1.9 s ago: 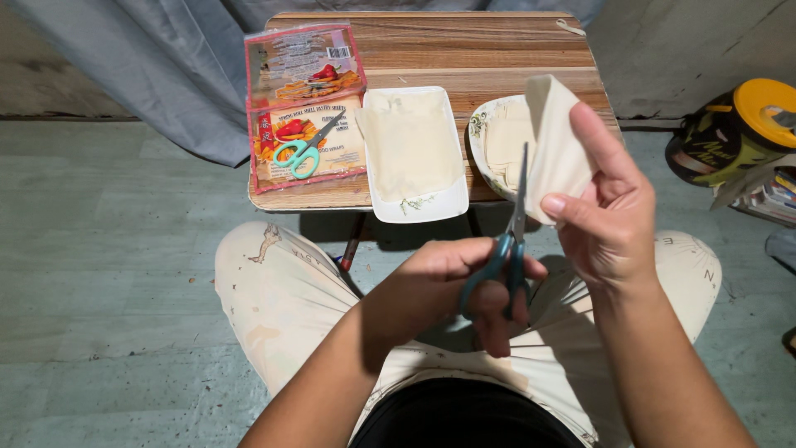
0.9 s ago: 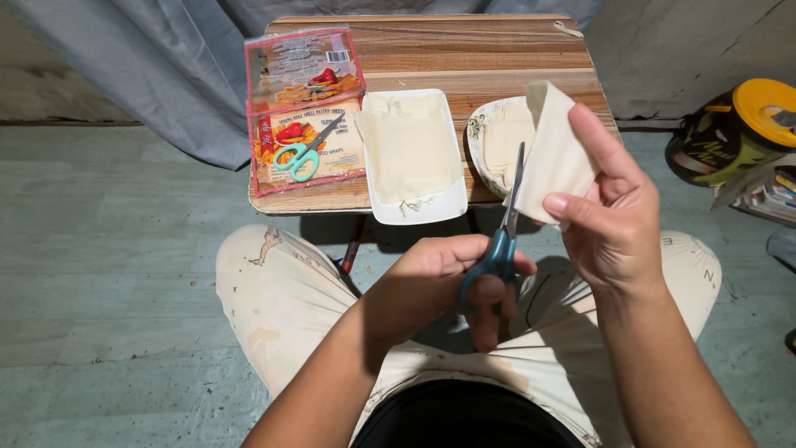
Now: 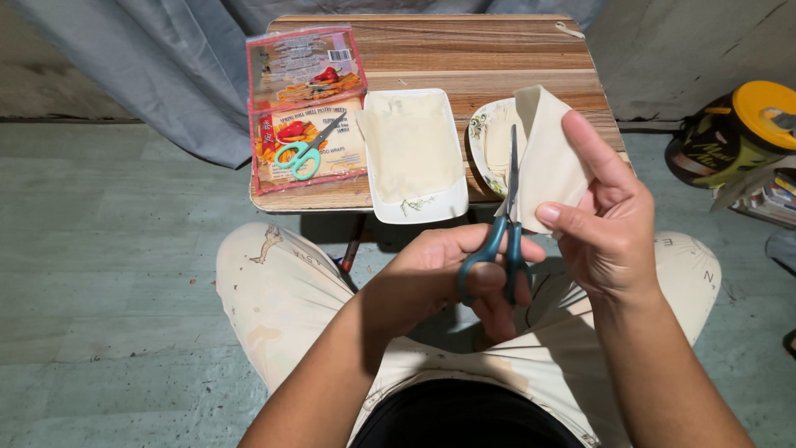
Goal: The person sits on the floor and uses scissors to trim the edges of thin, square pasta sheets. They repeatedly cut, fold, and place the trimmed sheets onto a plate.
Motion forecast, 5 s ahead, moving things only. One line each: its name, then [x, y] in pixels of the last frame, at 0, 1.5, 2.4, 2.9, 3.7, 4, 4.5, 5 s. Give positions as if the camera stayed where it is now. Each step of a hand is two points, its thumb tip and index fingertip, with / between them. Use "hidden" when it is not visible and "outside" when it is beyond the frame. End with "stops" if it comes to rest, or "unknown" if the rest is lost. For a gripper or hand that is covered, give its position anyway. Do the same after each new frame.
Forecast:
left hand: [490, 271]/[533, 256] [486, 261]/[523, 247] [507, 270]/[526, 255] [494, 269]/[534, 259] [504, 284]/[545, 265] [495, 269]/[535, 251] [491, 258]/[535, 245] [497, 261]/[533, 242]
right hand: [544, 212]/[567, 121] [533, 216]/[554, 130] [551, 173]/[558, 126] [556, 182]/[581, 98] [557, 192]/[583, 104] [555, 196]/[580, 109] [549, 206]/[570, 120] [548, 205]/[575, 118]

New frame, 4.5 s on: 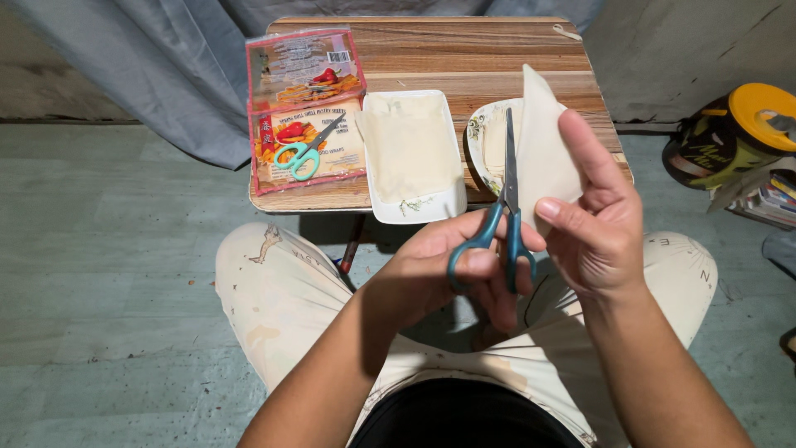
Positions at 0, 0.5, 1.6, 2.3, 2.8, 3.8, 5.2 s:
thin pale pasta sheet: [546, 152] [551, 150] [548, 161] [548, 164] [547, 167] [545, 164] [568, 151]
left hand: [488, 257]/[532, 244] [494, 260]/[530, 241] [494, 267]/[532, 248] [510, 285]/[530, 258] [504, 276]/[535, 252] [512, 273]/[528, 250] [493, 271]/[538, 256]
right hand: [546, 206]/[566, 121] [545, 205]/[571, 119] [551, 204]/[565, 129] [553, 200]/[569, 124] [550, 202]/[565, 127] [550, 203]/[563, 127] [577, 186]/[603, 118]

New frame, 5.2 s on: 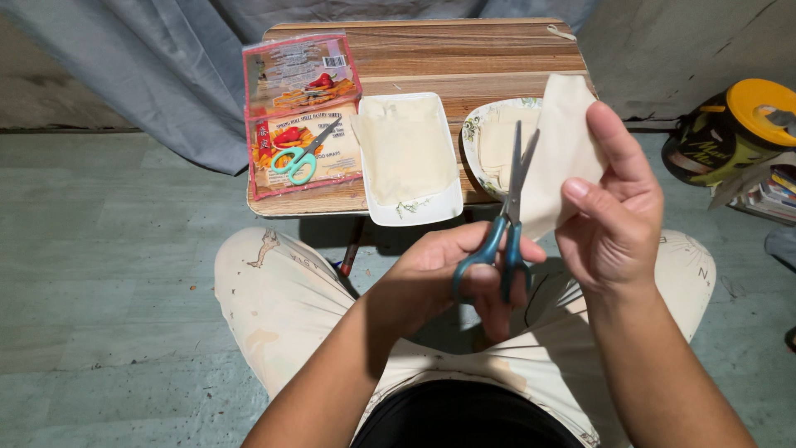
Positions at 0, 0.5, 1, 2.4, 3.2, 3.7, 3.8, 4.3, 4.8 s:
dark teal-handled scissors: [509, 224] [516, 235] [517, 217] [513, 193] [447, 154] [416, 193] [417, 194] [416, 191] [419, 199]
thin pale pasta sheet: [560, 152] [574, 160] [560, 163] [551, 155] [543, 172] [542, 178] [541, 179] [538, 188] [515, 216]
left hand: [486, 272]/[532, 256] [487, 294]/[533, 275] [492, 267]/[539, 256] [495, 250]/[542, 229] [456, 193]/[471, 174] [412, 210]/[404, 196] [414, 209]/[406, 197] [408, 203]/[406, 195] [481, 136]/[492, 164]
right hand: [570, 187]/[593, 118] [594, 187]/[606, 127] [570, 196]/[585, 137] [560, 191]/[575, 132] [569, 186]/[584, 132] [572, 187]/[581, 133] [568, 186]/[577, 130] [562, 196]/[569, 141] [540, 217]/[553, 131]

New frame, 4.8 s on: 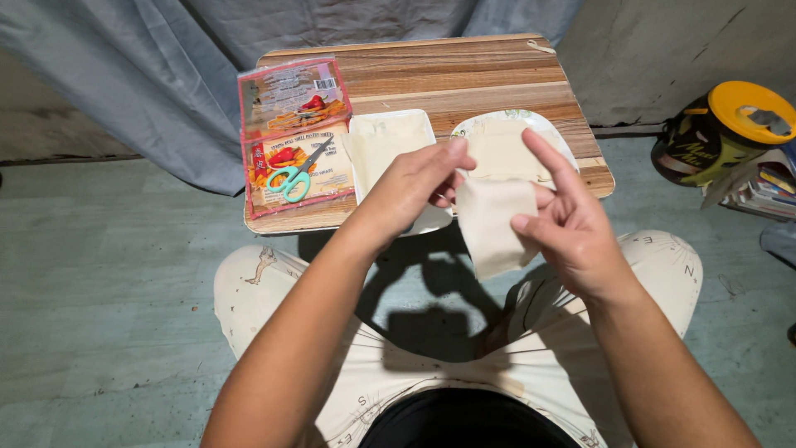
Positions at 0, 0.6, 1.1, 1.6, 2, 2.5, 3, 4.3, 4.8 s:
thin pale pasta sheet: [495, 221] [496, 226] [516, 165] [530, 113] [524, 130] [518, 148] [522, 142] [497, 157] [497, 157]
left hand: [457, 147]/[472, 172] [481, 172]/[478, 158] [461, 156]/[469, 148] [473, 131]/[484, 111] [472, 148]/[483, 124] [466, 162]/[472, 152] [504, 176]/[501, 146] [420, 194]/[420, 186] [394, 218]/[385, 211]
right hand: [518, 222]/[527, 139] [495, 252]/[485, 186] [553, 189]/[548, 177] [571, 123]/[561, 110] [556, 142]/[552, 122] [546, 159]/[537, 146] [514, 177]/[525, 142] [475, 219]/[475, 174] [446, 240]/[437, 215]

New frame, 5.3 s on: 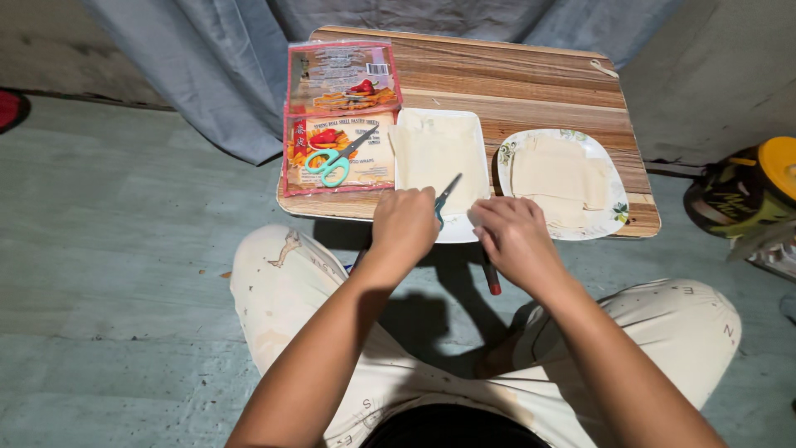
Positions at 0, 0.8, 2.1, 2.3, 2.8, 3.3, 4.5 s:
dark teal-handled scissors: [439, 204] [395, 217] [391, 220] [398, 214] [404, 212] [425, 240] [425, 240]
thin pale pasta sheet: [438, 161] [438, 161] [446, 154] [448, 135] [485, 157] [474, 196] [520, 213]
left hand: [428, 213]/[427, 206] [372, 227]/[376, 218] [379, 230]/[379, 220] [384, 221]/[385, 214] [392, 215]/[393, 212] [427, 197]/[421, 196] [501, 177]/[500, 166]
right hand: [480, 232]/[475, 212] [456, 220]/[456, 204] [470, 138]/[471, 138] [481, 113]/[484, 113] [498, 99]/[501, 92] [503, 138]/[507, 134] [558, 182]/[545, 165]

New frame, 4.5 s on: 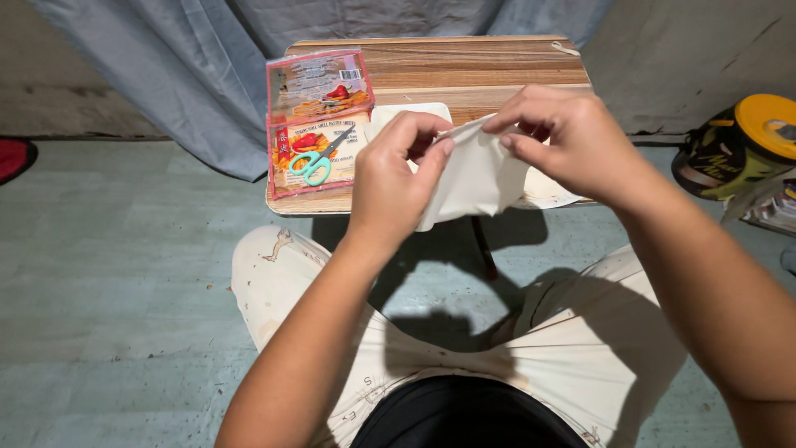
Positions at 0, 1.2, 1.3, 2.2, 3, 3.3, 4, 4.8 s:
thin pale pasta sheet: [474, 173] [490, 143] [482, 146] [475, 173] [473, 171] [472, 171] [468, 190] [481, 171]
left hand: [449, 140]/[446, 130] [485, 171]/[488, 151] [480, 161]/[479, 150] [459, 139]/[456, 134] [459, 136]/[451, 130] [461, 139]/[436, 90] [464, 146]/[437, 90] [471, 180]/[488, 133]
right hand: [505, 141]/[490, 127] [515, 127]/[495, 120] [526, 132]/[497, 125] [519, 137]/[525, 127] [516, 132]/[530, 128] [521, 130]/[539, 102] [502, 174]/[479, 165] [530, 131]/[520, 139]

